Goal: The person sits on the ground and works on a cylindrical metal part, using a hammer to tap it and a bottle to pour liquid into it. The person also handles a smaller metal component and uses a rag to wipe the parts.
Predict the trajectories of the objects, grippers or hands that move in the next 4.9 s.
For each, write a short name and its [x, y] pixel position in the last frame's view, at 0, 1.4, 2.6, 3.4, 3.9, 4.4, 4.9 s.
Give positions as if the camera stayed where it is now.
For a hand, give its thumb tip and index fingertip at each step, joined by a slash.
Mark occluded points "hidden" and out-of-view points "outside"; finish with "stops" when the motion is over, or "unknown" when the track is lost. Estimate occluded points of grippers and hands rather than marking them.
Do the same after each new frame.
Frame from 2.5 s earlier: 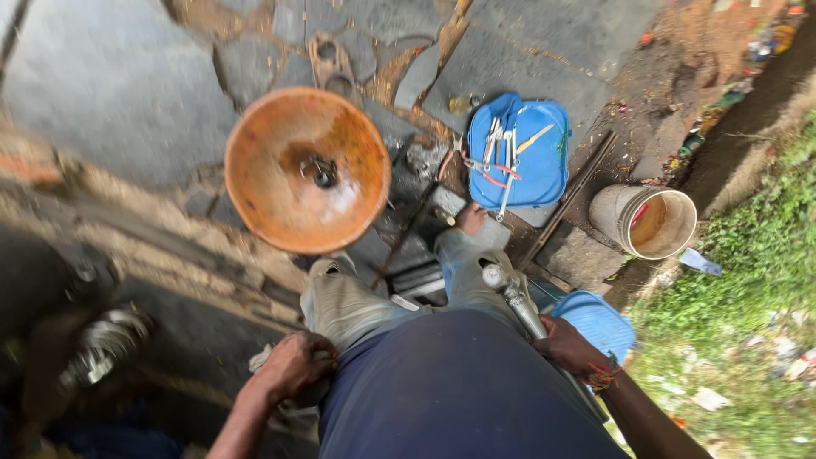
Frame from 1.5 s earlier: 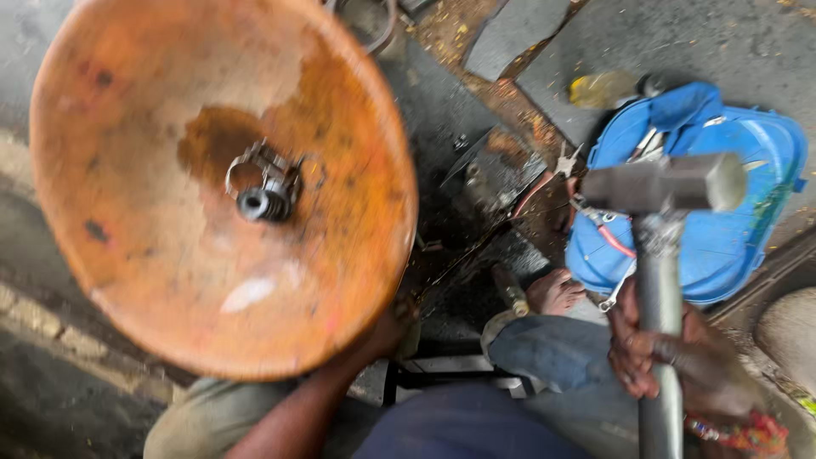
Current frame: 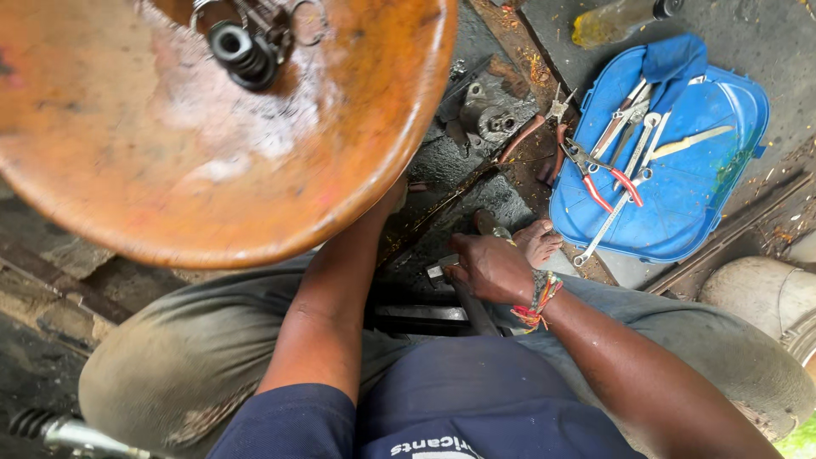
steel sledge hammer: [464, 293] [477, 355] [431, 290] [448, 281] stops
flanged metal cylinder housing: [488, 117] [488, 117] [488, 117] [453, 105] [466, 138] [483, 126] [493, 114]
long steel bolt used as a punch: hidden [314, 184] [433, 139] [399, 158] [426, 114] [457, 106] [489, 78]
left hand: [392, 176]/[383, 169] [346, 183]/[300, 174] [474, 152]/[455, 143] [402, 107]/[406, 118] [470, 143]/[437, 111] [478, 123]/[460, 92] [513, 93]/[521, 68]
right hand: [450, 273]/[456, 253] [479, 285]/[473, 264] [436, 326]/[473, 310] [440, 133]/[456, 92] [477, 168]/[491, 123] [470, 146]/[488, 103] [453, 121]/[477, 75]

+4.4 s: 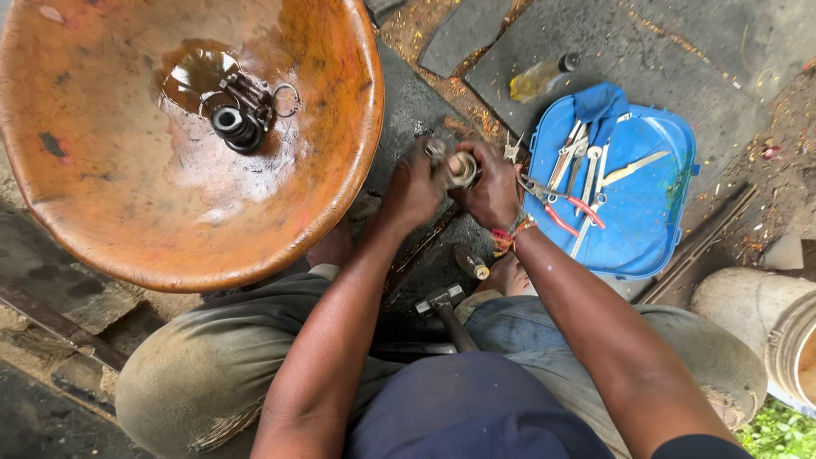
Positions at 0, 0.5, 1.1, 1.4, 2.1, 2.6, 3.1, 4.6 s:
steel sledge hammer: [449, 316] [449, 316] [449, 316] [449, 316] [449, 316] [449, 316] [449, 316] [530, 222]
long steel bolt used as a punch: [435, 154] [454, 130] [457, 148] [461, 152] [442, 129] [438, 141] [442, 160] hidden
left hand: [454, 166]/[436, 143] [475, 139]/[478, 121] [479, 143]/[475, 130] [475, 139]/[471, 126] [465, 132]/[450, 127] [464, 132]/[447, 141] [459, 145]/[449, 151] [470, 157]/[460, 158]
right hand: [450, 186]/[460, 149] [433, 166]/[448, 129] [439, 171]/[446, 152] [455, 171]/[469, 134] [453, 170]/[460, 129] [434, 178]/[442, 146] [456, 255]/[467, 252] [491, 200]/[494, 211]

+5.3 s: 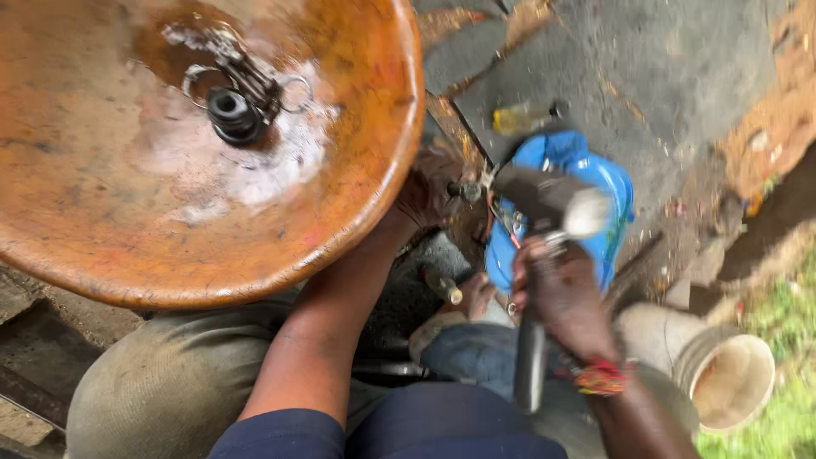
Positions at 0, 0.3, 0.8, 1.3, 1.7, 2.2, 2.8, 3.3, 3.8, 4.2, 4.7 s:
steel sledge hammer: [542, 261] [703, 348] [708, 333] [645, 257] [527, 289] [512, 271] [559, 275] [540, 293] [526, 274] [693, 343] [723, 354]
long steel bolt used as a punch: [464, 191] [462, 192] [461, 197] [461, 196] [458, 220] [463, 213] [469, 204] [462, 217] [457, 205] [459, 199] [454, 188]
left hand: [465, 186]/[450, 186] [456, 194]/[448, 186] [456, 195]/[448, 186] [454, 198]/[450, 183] [451, 189]/[448, 174] [450, 198]/[447, 181] [449, 199]/[446, 181] [449, 194]/[445, 175] [446, 195]/[442, 175] [452, 202]/[446, 185] [447, 198]/[449, 167]
right hand: [532, 248]/[526, 262] [679, 283]/[651, 275] [701, 312]/[678, 291] [646, 264]/[614, 250] [518, 253]/[511, 268] [503, 255]/[502, 263] [552, 264]/[546, 260] [527, 274]/[524, 281] [516, 254]/[512, 266] [594, 287]/[569, 267] [696, 323]/[649, 276]

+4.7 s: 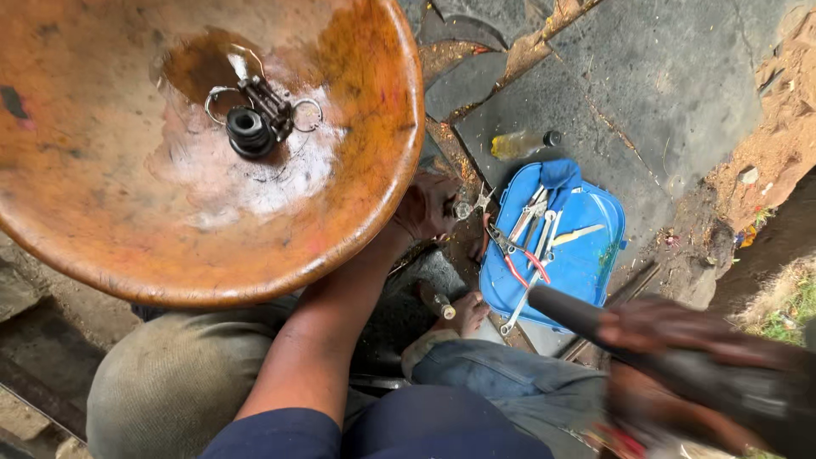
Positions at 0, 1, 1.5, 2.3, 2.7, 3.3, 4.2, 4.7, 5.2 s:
steel sledge hammer: [708, 376] [694, 310] [613, 293] [705, 400] [732, 321] [710, 310] [499, 280] [706, 357] [509, 350]
right hand: [683, 345]/[641, 299] [616, 323]/[593, 319] [559, 300]/[545, 311] [517, 286]/[512, 277] [642, 338]/[624, 308] [613, 318]/[598, 298] [495, 287]/[497, 285] [528, 294]/[530, 277] [490, 365]/[491, 321]

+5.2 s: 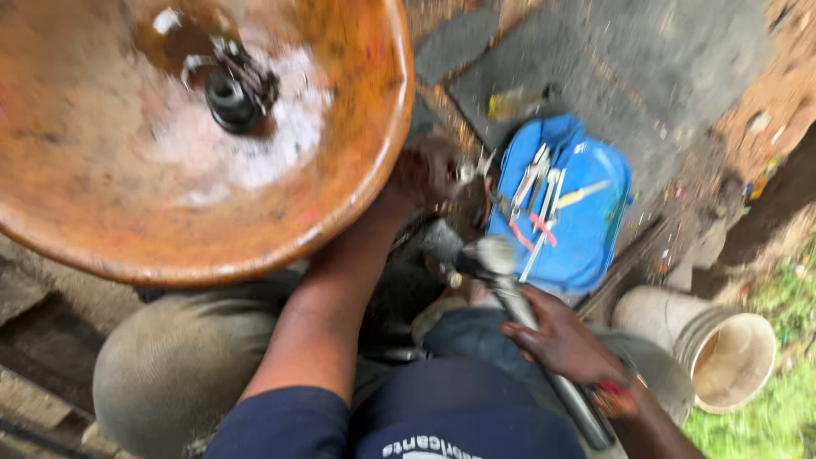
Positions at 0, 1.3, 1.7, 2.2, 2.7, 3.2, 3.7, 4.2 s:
steel sledge hammer: [520, 312] [404, 328] stops
flanged metal cylinder housing: hidden [480, 195] [525, 221] [556, 260] [550, 271] [546, 263] [542, 264] [535, 262]
long steel bolt used as a punch: [460, 171] [475, 146] [672, 290] [464, 257] [484, 256] [498, 263] [504, 261] [491, 252]
left hand: [464, 171]/[455, 151] [501, 160]/[499, 165] [740, 248]/[733, 253] [503, 233]/[499, 234] [519, 261]/[514, 256] [532, 271]/[524, 269] [530, 278]/[522, 262] [515, 271]/[506, 255]
right hand: [501, 329]/[500, 284] [457, 246]/[488, 203] [495, 230]/[520, 181] [523, 255]/[559, 203] [514, 272]/[552, 212] [488, 275]/[514, 209] [490, 277]/[513, 212] [490, 278]/[520, 212]

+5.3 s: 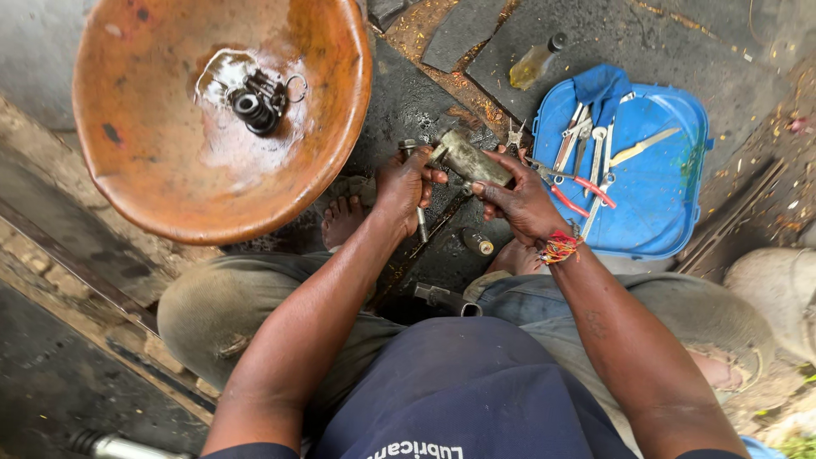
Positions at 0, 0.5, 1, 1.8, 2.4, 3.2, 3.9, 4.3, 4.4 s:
flanged metal cylinder housing: [474, 163] [477, 171] [464, 186] [497, 167] [503, 179] [452, 172] [458, 178] [467, 163] [464, 162]
long steel bolt used as a punch: [416, 191] [419, 207] [419, 214] [438, 155] [450, 166] [425, 212] [434, 215] stops
glass oil bottle with a gold neck: [476, 241] [476, 241] [476, 241] [476, 241] [476, 241] [476, 241] [570, 120] [552, 140] [523, 156]
left hand: [427, 150]/[431, 156] [441, 160]/[439, 168] [429, 172]/[435, 185] [478, 181]/[469, 152] [486, 200]/[480, 170] [425, 148]/[433, 150] [435, 145]/[445, 151] [437, 138]/[451, 143] [432, 139]/[449, 145]
right hand: [478, 190]/[480, 156] [477, 193]/[483, 158] [456, 205]/[466, 170] [479, 203]/[474, 158] [473, 204]/[474, 159] [490, 209]/[493, 194] [587, 126]/[572, 126] [531, 167]/[552, 109] [505, 177]/[527, 123]

